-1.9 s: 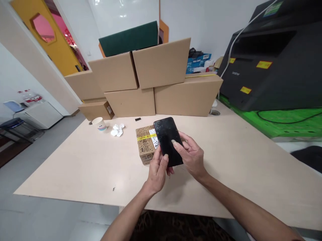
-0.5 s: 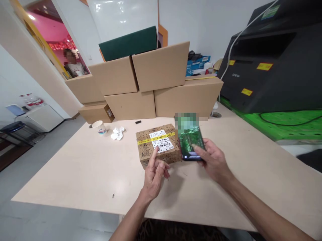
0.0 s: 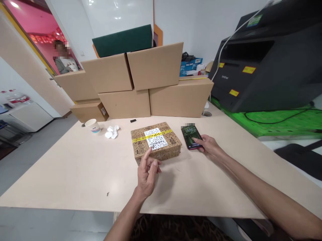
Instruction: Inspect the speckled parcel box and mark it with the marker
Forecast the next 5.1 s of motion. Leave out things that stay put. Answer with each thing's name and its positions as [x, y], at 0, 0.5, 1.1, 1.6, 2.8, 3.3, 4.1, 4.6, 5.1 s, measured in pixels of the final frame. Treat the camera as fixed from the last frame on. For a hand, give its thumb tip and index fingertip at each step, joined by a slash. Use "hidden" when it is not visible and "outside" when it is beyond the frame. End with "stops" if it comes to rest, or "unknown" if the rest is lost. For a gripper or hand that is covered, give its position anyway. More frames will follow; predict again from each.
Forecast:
speckled cardboard parcel box with yellow tape: [156, 143] [156, 143] [156, 143] [152, 143] [155, 133] [160, 132] [161, 127] [158, 131] [157, 129]
left hand: [155, 162]/[151, 148] [143, 156]/[139, 144] [129, 149]/[122, 139] [132, 139]/[135, 135] [138, 144]/[137, 131] [140, 147]/[138, 131] [139, 143]/[136, 133] [142, 145]/[132, 129] [144, 145]/[138, 131]
right hand: [189, 137]/[199, 138] [195, 141]/[197, 139] [178, 143]/[179, 144] [171, 129]/[165, 136] [181, 140]/[179, 130] [185, 134]/[182, 130] [193, 134]/[187, 125] [188, 135]/[182, 129] [179, 139]/[177, 131]

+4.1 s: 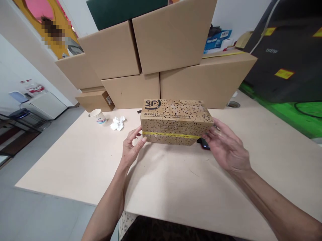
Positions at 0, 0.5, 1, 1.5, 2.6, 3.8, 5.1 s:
speckled cardboard parcel box with yellow tape: [176, 122] [171, 127] [169, 124] [170, 124] [169, 128] [177, 129] [163, 139]
left hand: [146, 138]/[142, 126] [149, 140]/[138, 121] [151, 140]/[144, 124] [139, 138]/[136, 123] [146, 140]/[140, 122] [150, 146]/[142, 124] [145, 145]/[152, 133]
right hand: [218, 131]/[210, 118] [209, 132]/[202, 124] [197, 136]/[193, 126] [220, 132]/[212, 119] [205, 133]/[199, 125] [210, 128]/[203, 126] [193, 137]/[184, 142]

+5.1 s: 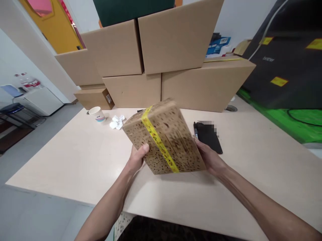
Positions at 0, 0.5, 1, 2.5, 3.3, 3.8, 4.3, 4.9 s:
speckled cardboard parcel box with yellow tape: [165, 139] [174, 136] [174, 135] [170, 136] [172, 133] [169, 126] [173, 139] [161, 140]
left hand: [146, 144]/[153, 132] [144, 134]/[151, 125] [145, 146]/[147, 124] [161, 151]/[169, 144] [150, 140]/[138, 120] [147, 137]/[139, 120] [136, 129]/[148, 128] [142, 138]/[135, 124]
right hand: [193, 138]/[184, 143] [202, 135]/[188, 133] [206, 141]/[188, 134] [205, 131]/[191, 127] unknown

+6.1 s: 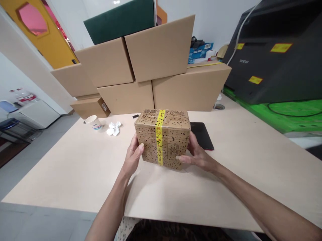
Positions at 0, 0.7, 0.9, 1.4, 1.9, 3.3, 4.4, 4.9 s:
speckled cardboard parcel box with yellow tape: [163, 138] [170, 131] [154, 125] [152, 136] stops
black marker pen: [188, 128] [188, 128] [188, 128] [188, 128] [185, 126] [204, 105] [171, 121] [171, 119]
left hand: [143, 143]/[144, 130] [154, 144]/[144, 131] [136, 138]/[135, 132] [133, 136]/[135, 137] [131, 134]/[136, 138] [130, 134]/[133, 135] [146, 144]/[144, 137] [147, 144]/[145, 137]
right hand: [179, 157]/[182, 125] [179, 145]/[177, 138] [180, 145]/[179, 131] [189, 139]/[184, 140] [185, 134]/[184, 138] [192, 109]/[198, 114] [161, 125]/[166, 129] [160, 123]/[164, 127]

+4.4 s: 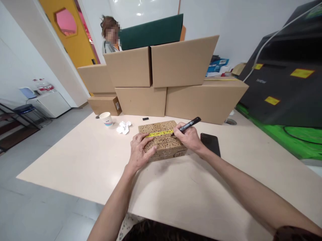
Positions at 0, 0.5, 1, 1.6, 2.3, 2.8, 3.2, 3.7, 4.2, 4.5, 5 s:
black smartphone: [211, 144] [211, 144] [211, 144] [211, 144] [211, 144] [211, 144] [211, 144] [211, 149] [208, 147] [213, 141] [187, 150]
black marker pen: [187, 126] [185, 125] [180, 122] [184, 124] [196, 122] [188, 136] [189, 150] stops
left hand: [155, 146]/[154, 139] [156, 146]/[154, 139] [156, 146]/[154, 139] [156, 146]/[154, 139] [155, 145]/[154, 138] [147, 139]/[141, 129] [143, 136]/[139, 130] [145, 136]/[138, 130] [144, 137]/[136, 128] [154, 149]/[151, 139] [180, 160]/[177, 154]
right hand: [174, 129]/[177, 134] [173, 127]/[176, 132] [171, 126]/[174, 130] [174, 128]/[178, 133] [183, 124]/[185, 129] [184, 139]/[190, 142] [189, 139]/[194, 143] [198, 142]/[213, 134] [201, 141]/[210, 137] [210, 134]/[213, 134] [181, 140]/[180, 133]

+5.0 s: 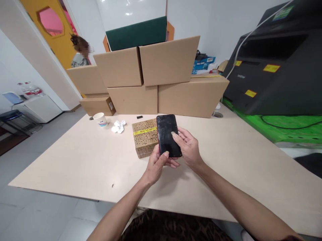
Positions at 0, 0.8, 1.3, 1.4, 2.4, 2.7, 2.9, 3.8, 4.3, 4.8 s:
speckled cardboard parcel box with yellow tape: [146, 137] [146, 137] [146, 137] [146, 137] [146, 137] [146, 137] [146, 137] [153, 130] [153, 131] [159, 134]
black smartphone: [169, 136] [163, 132] [164, 133] [164, 133] [192, 135] stops
left hand: [171, 152]/[169, 147] [170, 152]/[166, 149] [170, 153]/[167, 147] [170, 153]/[168, 147] [171, 159]/[172, 149] [170, 158]/[170, 148] [167, 155]/[166, 145] [134, 133]/[133, 126] [127, 132]/[135, 127] [136, 135]/[138, 132]
right hand: [172, 133]/[171, 128] [170, 140]/[170, 132] [169, 140]/[169, 133] [169, 141]/[168, 134] [196, 135]/[200, 133] [199, 138]/[202, 135] [187, 137]/[189, 137] [183, 125]/[171, 130] [185, 129]/[176, 130] [180, 137]/[177, 129]

